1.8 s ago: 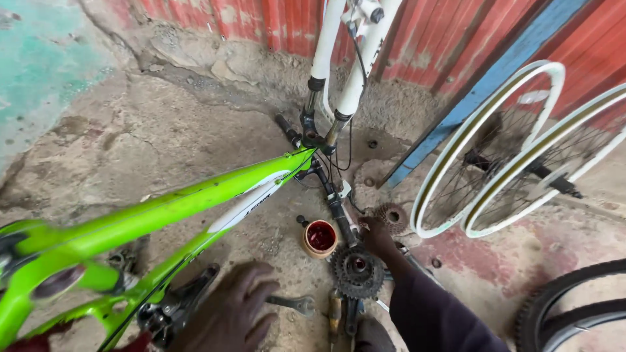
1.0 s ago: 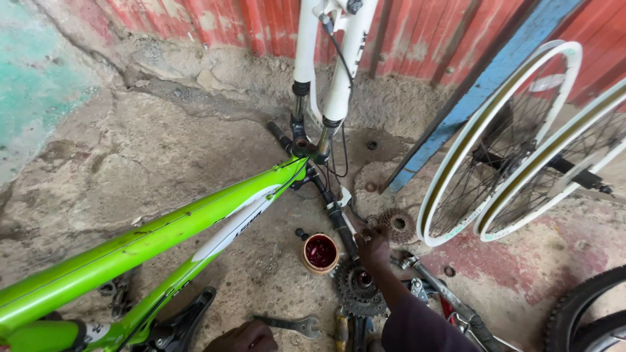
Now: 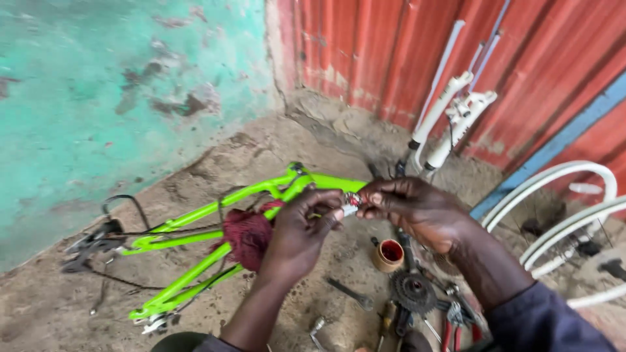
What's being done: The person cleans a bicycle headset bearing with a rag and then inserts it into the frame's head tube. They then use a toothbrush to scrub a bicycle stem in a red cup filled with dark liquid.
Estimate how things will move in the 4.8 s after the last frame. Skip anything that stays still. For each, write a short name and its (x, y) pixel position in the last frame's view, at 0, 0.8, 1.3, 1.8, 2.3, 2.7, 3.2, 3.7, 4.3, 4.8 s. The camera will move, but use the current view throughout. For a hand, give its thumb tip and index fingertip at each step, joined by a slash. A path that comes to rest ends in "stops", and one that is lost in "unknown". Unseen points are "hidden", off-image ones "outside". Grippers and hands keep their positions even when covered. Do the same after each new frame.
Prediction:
small metal bearing ring: (352, 201) (323, 241) (327, 246) (332, 250) (329, 244) (328, 244) (325, 240) (329, 242) (334, 240) (326, 237)
left hand: (338, 214)/(340, 194) (319, 246)/(318, 246) (326, 251)/(326, 247) (334, 259)/(334, 259) (333, 253)/(333, 255) (332, 256)/(338, 251) (330, 247)/(336, 245) (332, 248)/(337, 253) (337, 247)/(338, 249) (328, 243)/(332, 239)
right hand: (373, 198)/(362, 201) (333, 241)/(325, 216) (334, 247)/(327, 217) (337, 241)/(335, 216) (335, 239)/(336, 213) (330, 231)/(315, 226) (328, 232)/(324, 211) (335, 229)/(317, 220) (339, 227)/(325, 216) (334, 236)/(337, 206)

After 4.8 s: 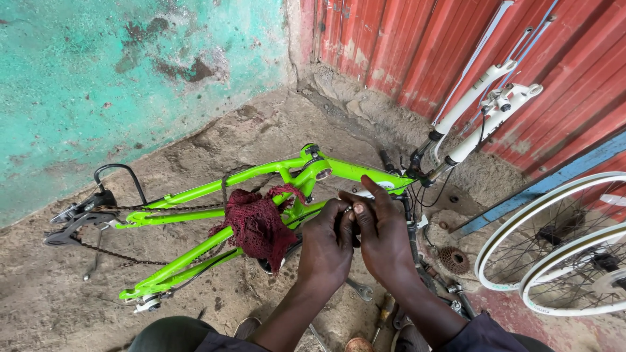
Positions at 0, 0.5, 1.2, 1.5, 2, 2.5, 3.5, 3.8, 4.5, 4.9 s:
small metal bearing ring: (349, 210) (347, 213) (354, 219) (354, 222) (358, 228) (377, 220) hidden hidden hidden hidden
left hand: (351, 216)/(356, 213) (346, 223)/(347, 221) (347, 216)/(352, 211) (343, 223)/(347, 218) (350, 233)/(353, 224) (355, 215)/(355, 214) (371, 228)/(375, 232) (360, 219)/(362, 218) (352, 215)/(353, 219) (354, 217)/(354, 225)
right hand: (358, 210)/(363, 179) (353, 214)/(355, 178) (355, 219)/(363, 187) (361, 225)/(369, 187) (366, 225)/(370, 182) (385, 222)/(393, 178) (477, 241)/(476, 225) (399, 233)/(384, 211) (369, 233)/(356, 206) (362, 233)/(355, 206)

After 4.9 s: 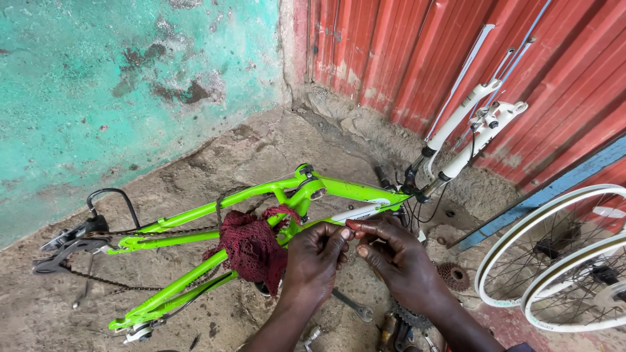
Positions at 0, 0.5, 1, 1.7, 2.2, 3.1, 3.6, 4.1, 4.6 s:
green bicycle frame with white fork: (331, 187) (331, 187) (319, 184) (276, 155) (267, 154) (281, 155) (279, 156) (287, 163) (287, 163)
dark red rag: (252, 247) (252, 247) (230, 241) (230, 230) (227, 235) stops
left hand: (349, 237)/(349, 244) (343, 232)/(348, 245) (287, 207)/(256, 189) (231, 169)/(207, 178) (224, 171)/(201, 182) (212, 174)/(212, 180) (216, 171)/(214, 189) (215, 186)/(214, 195) (212, 185)/(214, 195)
right hand: (358, 252)/(349, 226) (363, 236)/(350, 228) (335, 217)/(329, 215) (291, 180)/(288, 179) (267, 181)/(262, 174) (285, 153)/(257, 156) (296, 157)/(265, 153) (298, 160)/(259, 140) (299, 162)/(262, 142)

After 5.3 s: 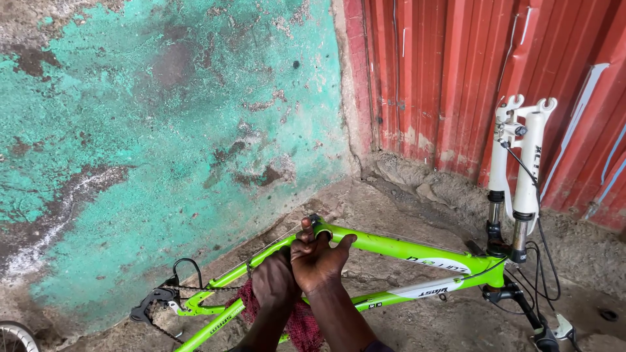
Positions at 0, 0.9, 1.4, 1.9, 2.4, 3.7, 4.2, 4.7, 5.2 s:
green bicycle frame with white fork: (352, 239) (333, 231) (331, 227) (329, 226) (326, 225) (323, 226) stops
dark red rag: (301, 323) (295, 313) (298, 314) (295, 313) (293, 311) stops
left hand: (286, 265)/(286, 277) (285, 247)/(274, 259) (285, 243)/(272, 255) (284, 242)/(270, 253) (283, 243)/(271, 251) (275, 240)/(267, 246) stops
right hand: (361, 237)/(324, 230) (364, 244)/(329, 249) (365, 252)/(336, 255) (356, 247)/(340, 254) (359, 250)/(342, 256) (322, 290)/(313, 274) (322, 280)/(322, 255) (331, 280)/(327, 269) (331, 281)/(326, 261)

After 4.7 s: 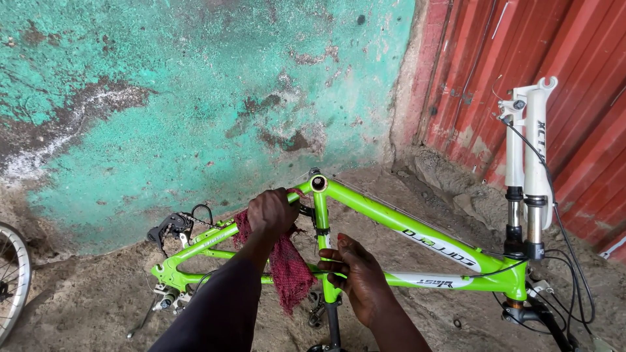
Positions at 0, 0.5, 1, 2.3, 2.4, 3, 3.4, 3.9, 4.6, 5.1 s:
green bicycle frame with white fork: (341, 194) (342, 193) (341, 194) (349, 197) (350, 199) (379, 215) (392, 225) (400, 230) stops
dark red rag: (289, 269) (290, 270) (291, 270) (291, 266) (289, 267) (247, 238) (257, 275) (283, 290) outside outside
left hand: (290, 198)/(282, 203) (293, 200)/(282, 204) (293, 200)/(281, 206) (298, 198)/(282, 209) (298, 198)/(288, 208) (330, 222)/(311, 216) (336, 236)/(314, 230) (293, 223)/(335, 242) (356, 276)/(386, 314) (353, 279)/(380, 314)
right hand: (342, 247)/(339, 236) (342, 248)/(340, 228) (342, 248)/(340, 231) (326, 254)/(324, 247) (318, 255)/(320, 245) (289, 287)/(287, 296) (313, 301)/(305, 314) (366, 278)/(348, 263) outside/(321, 294) (385, 338)/(357, 277)

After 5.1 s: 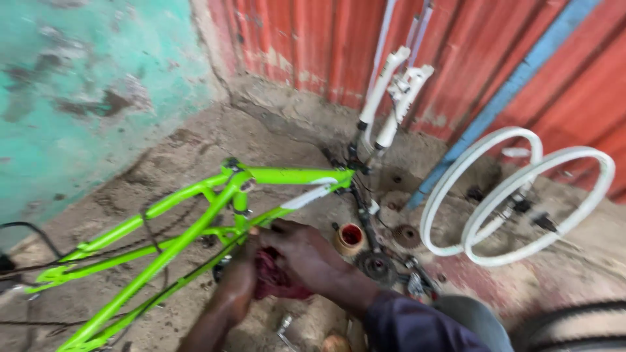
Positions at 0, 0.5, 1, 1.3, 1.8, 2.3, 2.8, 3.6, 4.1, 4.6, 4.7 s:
dark red rag: (276, 276) (263, 276) (399, 217) (421, 219) (402, 235) (419, 234) (419, 234) (419, 234) (419, 234) (423, 250) (421, 257)
metal bottom bracket spindle: hidden hidden hidden hidden hidden hidden hidden (402, 235) (368, 221) (343, 262) (344, 265)
left hand: (249, 233)/(275, 244) (254, 229)/(266, 235) (311, 260)/(308, 253) (329, 265)/(326, 257) (338, 273)/(336, 272) (342, 275)/(339, 277) (339, 280)/(335, 282) (345, 270)/(343, 273) (357, 218)/(366, 227) (335, 249)/(346, 254) (335, 251)/(347, 253)
right hand: (282, 258)/(250, 233) (288, 258)/(267, 226) (416, 206)/(420, 188) (425, 201)/(423, 197) (414, 241)/(406, 235) (377, 242)/(385, 234) (395, 237)/(401, 238) (408, 238)/(409, 238) (374, 229)/(372, 222) (428, 253)/(437, 248) (434, 259)/(452, 255)

